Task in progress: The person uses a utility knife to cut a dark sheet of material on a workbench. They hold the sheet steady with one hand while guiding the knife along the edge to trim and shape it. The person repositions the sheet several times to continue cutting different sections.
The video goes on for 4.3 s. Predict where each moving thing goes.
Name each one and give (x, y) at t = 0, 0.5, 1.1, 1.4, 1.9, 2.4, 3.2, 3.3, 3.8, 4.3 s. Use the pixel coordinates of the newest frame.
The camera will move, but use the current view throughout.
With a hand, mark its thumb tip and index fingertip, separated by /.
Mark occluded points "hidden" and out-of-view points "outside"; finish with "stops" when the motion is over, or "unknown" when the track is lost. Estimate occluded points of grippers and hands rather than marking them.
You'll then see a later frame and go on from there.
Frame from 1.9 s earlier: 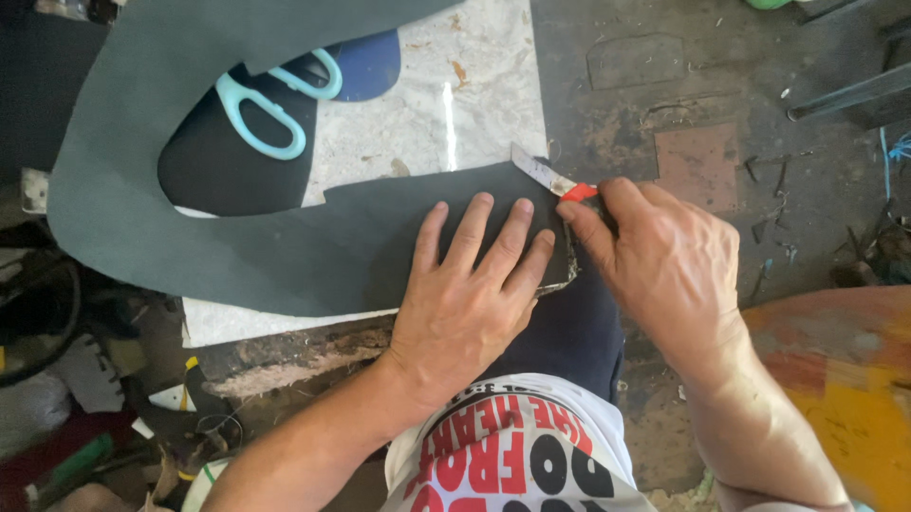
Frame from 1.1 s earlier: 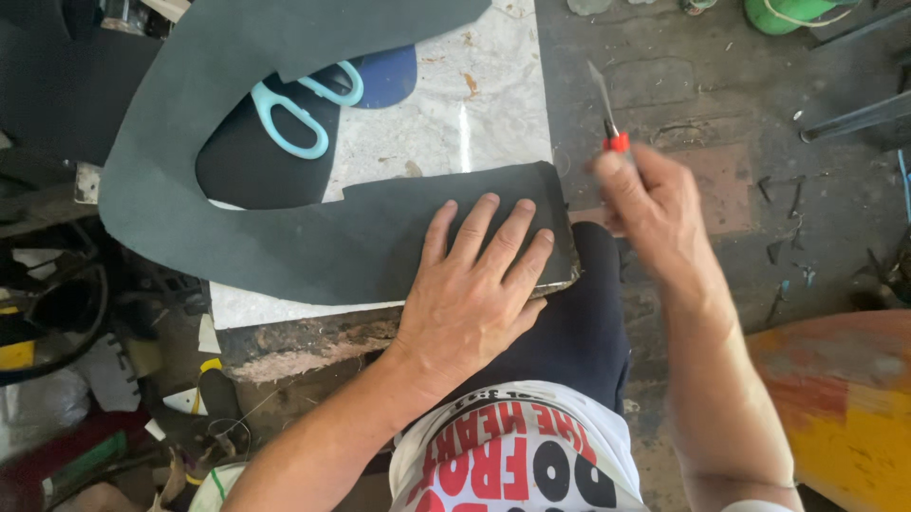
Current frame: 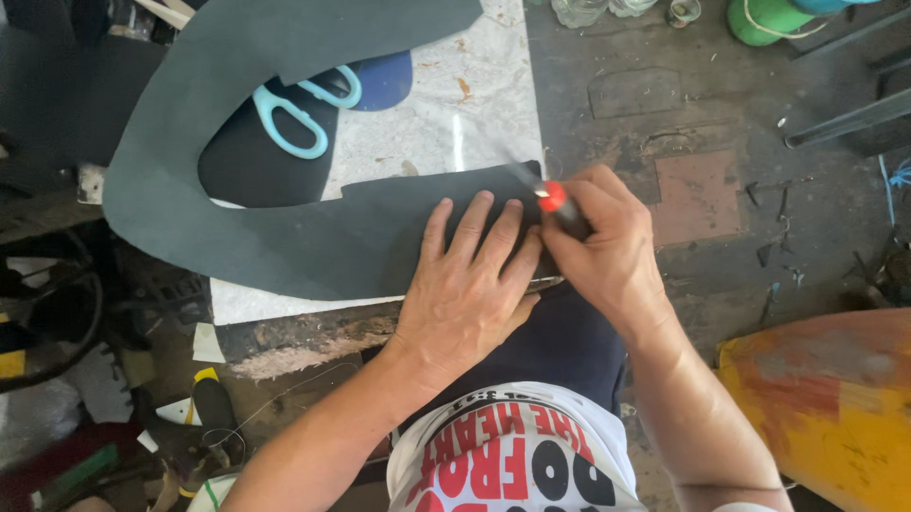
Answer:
red and black utility knife: (552, 196) (592, 132) (599, 198) (592, 228) (587, 226) (589, 229) (577, 213) (589, 222) (594, 228) (588, 219)
left hand: (531, 294)/(533, 236) (531, 293)/(536, 233) (531, 290)/(546, 227) (531, 279)/(549, 226) (532, 276)/(550, 228) (530, 271)/(548, 229) (529, 285)/(549, 230) (528, 286)/(549, 229) (529, 289)/(549, 228) (534, 270)/(551, 230)
right hand: (555, 217)/(547, 203) (544, 169)/(560, 188) (600, 208)/(615, 228) (584, 238)/(619, 238) (581, 236)/(631, 254) (574, 236)/(626, 253) (569, 225)/(622, 246) (573, 227)/(624, 245) (585, 234)/(630, 248) (576, 230)/(626, 246)

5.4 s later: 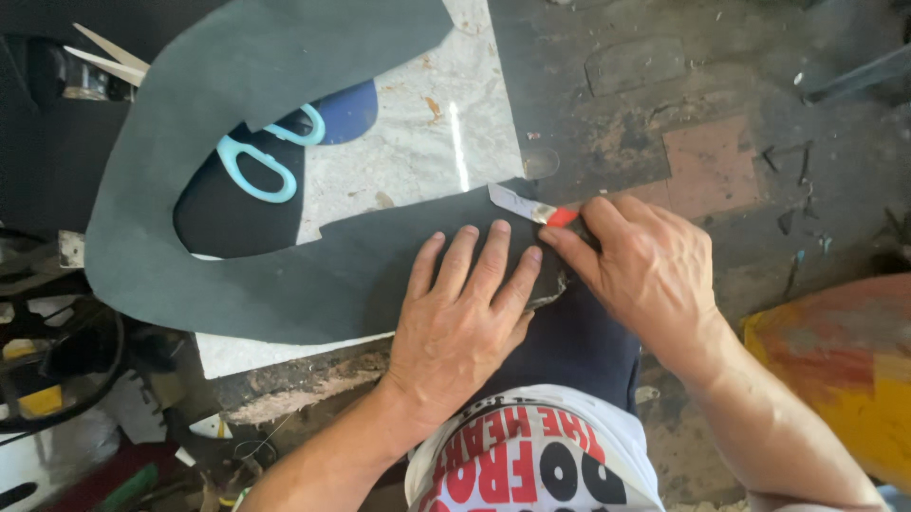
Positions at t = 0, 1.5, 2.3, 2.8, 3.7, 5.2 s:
red and black utility knife: (561, 216) (571, 217) (555, 200) (576, 148) (561, 151) (573, 238)
left hand: (527, 308)/(533, 254) (527, 301)/(535, 253) (528, 289)/(533, 251) (527, 312)/(527, 256) (538, 326)/(521, 259) (521, 297)/(537, 259)
right hand: (552, 232)/(608, 248) (558, 229)/(616, 243) (546, 219)/(603, 233) (547, 175)/(564, 194) (538, 193)/(544, 194) (564, 258)/(617, 268)

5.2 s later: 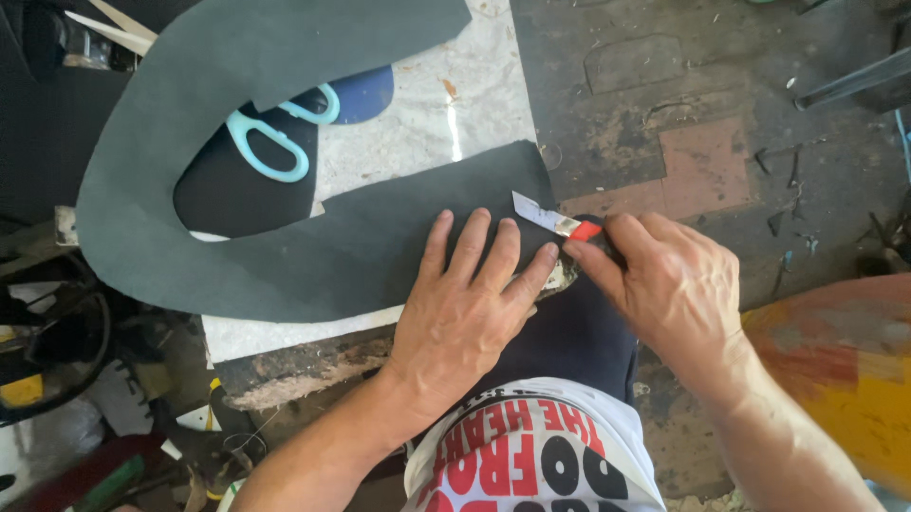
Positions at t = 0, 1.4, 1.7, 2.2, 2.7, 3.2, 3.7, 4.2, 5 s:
red and black utility knife: (584, 230) (576, 217) (575, 203) (587, 226) (592, 227) (582, 224) (581, 220) (576, 207) (587, 218)
left hand: (532, 288)/(550, 249) (527, 305)/(550, 252) (527, 308)/(550, 253) (528, 301)/(551, 250) (536, 286)/(553, 249) (535, 290)/(551, 250) (530, 305)/(552, 250) stops
right hand: (574, 250)/(627, 261) (567, 233)/(614, 242) (565, 222)/(623, 242) (579, 239)/(628, 253) (579, 239)/(631, 254) (567, 235)/(621, 253) (566, 230)/(619, 249) (565, 222)/(615, 239) (576, 230)/(624, 244)

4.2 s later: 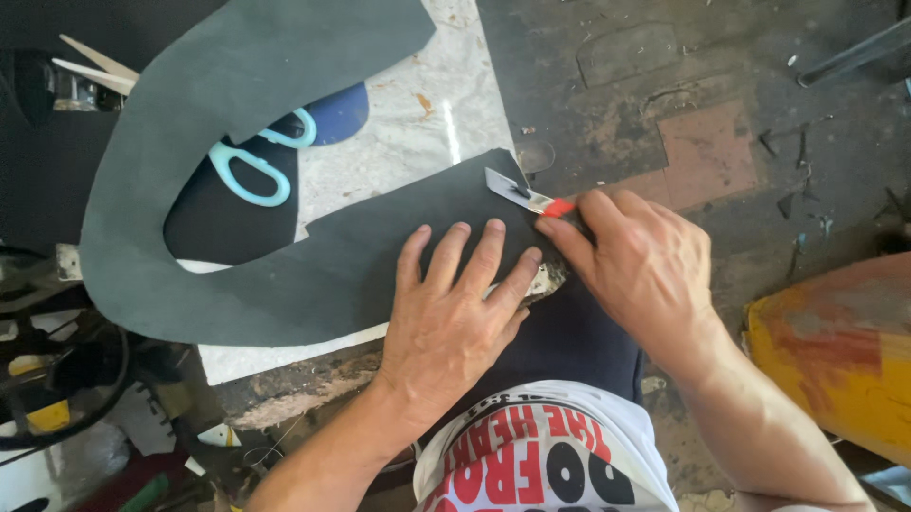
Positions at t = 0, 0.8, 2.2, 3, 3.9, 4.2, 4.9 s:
red and black utility knife: (557, 208) (569, 218) (540, 176) (550, 191) (562, 175) (531, 241) (488, 340)
dark U-shaped sheet of material: (289, 296) (287, 299) (283, 301) (286, 302) (289, 305) (290, 304) (254, 327)
left hand: (516, 309)/(532, 255) (516, 309)/(531, 257) (515, 302)/(526, 256) (521, 313)/(514, 262) (518, 288)/(510, 239) (483, 221)/(521, 162) (468, 250)/(475, 202)
right hand: (547, 224)/(598, 237) (557, 231)/(608, 241) (531, 189)/(589, 204) (530, 217)/(533, 215) (527, 218)/(527, 193) (535, 246)/(529, 223) (498, 311)/(491, 278)

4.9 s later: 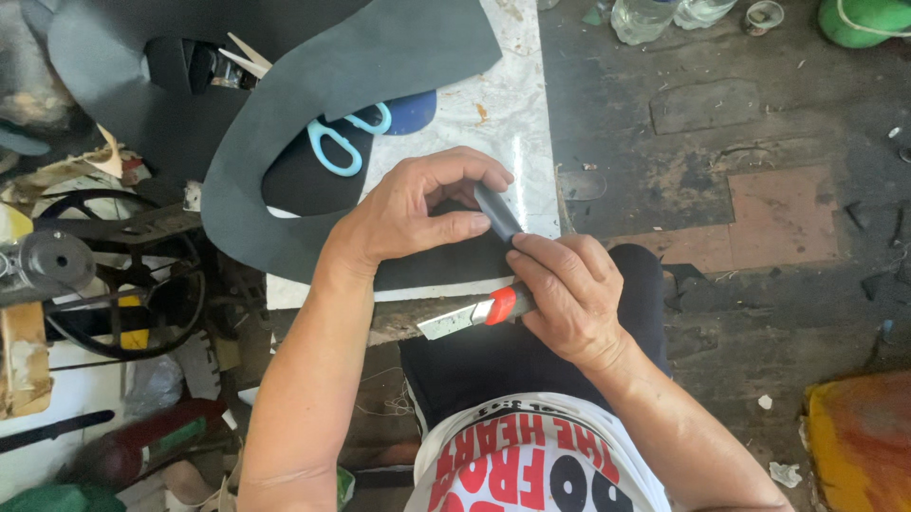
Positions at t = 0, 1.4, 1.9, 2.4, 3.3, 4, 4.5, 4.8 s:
red and black utility knife: (498, 306) (514, 298) (607, 175) (595, 196) (603, 263) (604, 270) (590, 259) (589, 259)
dark U-shaped sheet of material: (316, 249) (313, 253) (338, 247) (341, 249) (336, 280) (341, 304) stops
left hand: (492, 223)/(506, 186) (513, 229)/(513, 205) (512, 268)/(530, 235) (506, 267)/(514, 241) (499, 284)/(528, 256) (521, 315)/(534, 251) (518, 284)/(534, 252) (515, 281)/(531, 251)
right hand: (510, 282)/(510, 254) (523, 257)/(519, 254) (561, 207)/(569, 195) (556, 225)/(568, 211) (591, 281)/(623, 257) (590, 280)/(626, 271) (577, 273)/(620, 277) (578, 273)/(616, 273)

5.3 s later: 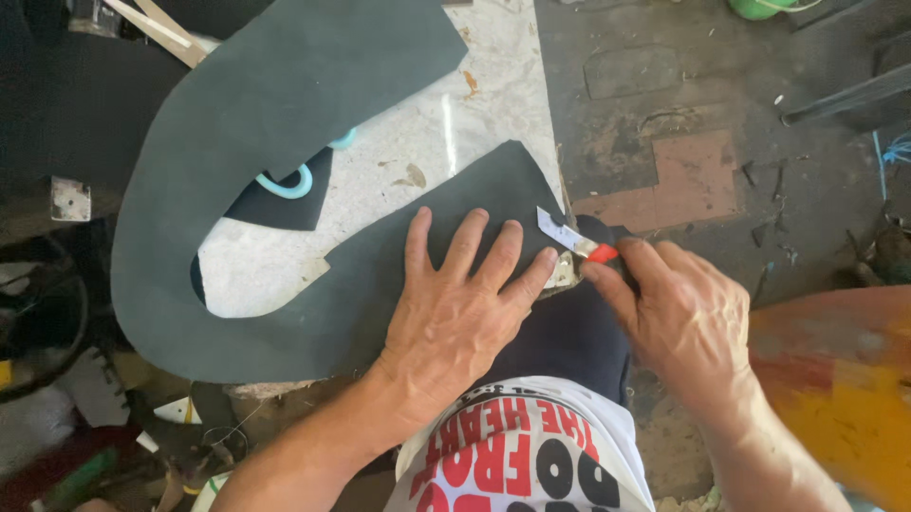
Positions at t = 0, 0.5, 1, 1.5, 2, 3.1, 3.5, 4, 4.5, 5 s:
red and black utility knife: (601, 253) (599, 242) (607, 259) (604, 252) (600, 248) (608, 252) (600, 240) (602, 240) (590, 229) (654, 203)
left hand: (527, 284)/(547, 252) (523, 300)/(549, 253) (523, 289)/(555, 257) (532, 286)/(558, 254) (534, 287)/(559, 255) (534, 284)/(555, 256) (533, 285)/(555, 257) (532, 282)/(552, 255) (527, 287)/(552, 260) (520, 308)/(557, 257)
right hand: (586, 265)/(626, 266) (586, 256)/(629, 262) (597, 272)/(631, 262) (593, 265)/(630, 267) (587, 262)/(624, 263) (596, 267)/(631, 260) (587, 254)/(622, 250) (587, 250)/(624, 248) (580, 242)/(623, 251) (642, 216)/(678, 240)

